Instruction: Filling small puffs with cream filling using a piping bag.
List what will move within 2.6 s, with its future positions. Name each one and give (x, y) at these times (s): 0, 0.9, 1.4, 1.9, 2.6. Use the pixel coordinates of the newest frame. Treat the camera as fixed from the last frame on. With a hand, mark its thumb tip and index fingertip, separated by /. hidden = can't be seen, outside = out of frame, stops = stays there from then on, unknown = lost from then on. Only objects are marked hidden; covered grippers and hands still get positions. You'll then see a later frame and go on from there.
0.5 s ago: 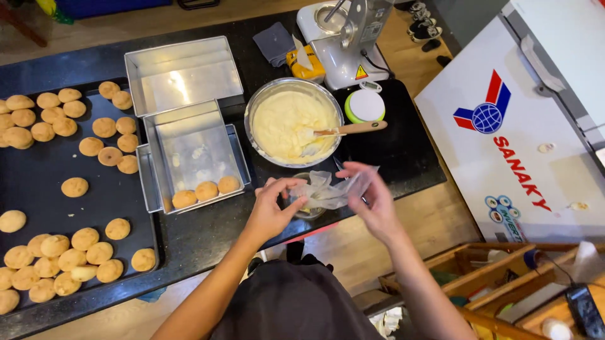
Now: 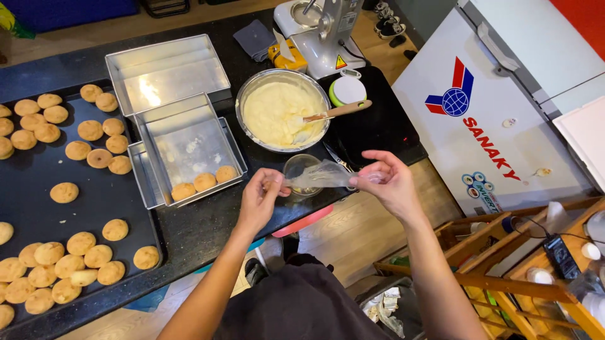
clear plastic piping bag: (319, 177) (317, 173) (298, 188) (272, 197) (289, 199)
left hand: (280, 179)/(282, 177) (276, 177)/(282, 183) (264, 197)/(272, 198) (240, 201)/(246, 196) (253, 224)/(264, 221)
right hand: (354, 181)/(364, 152) (353, 167)/(358, 159) (329, 161)/(325, 170) (296, 180)/(292, 184) (320, 176)/(317, 188)

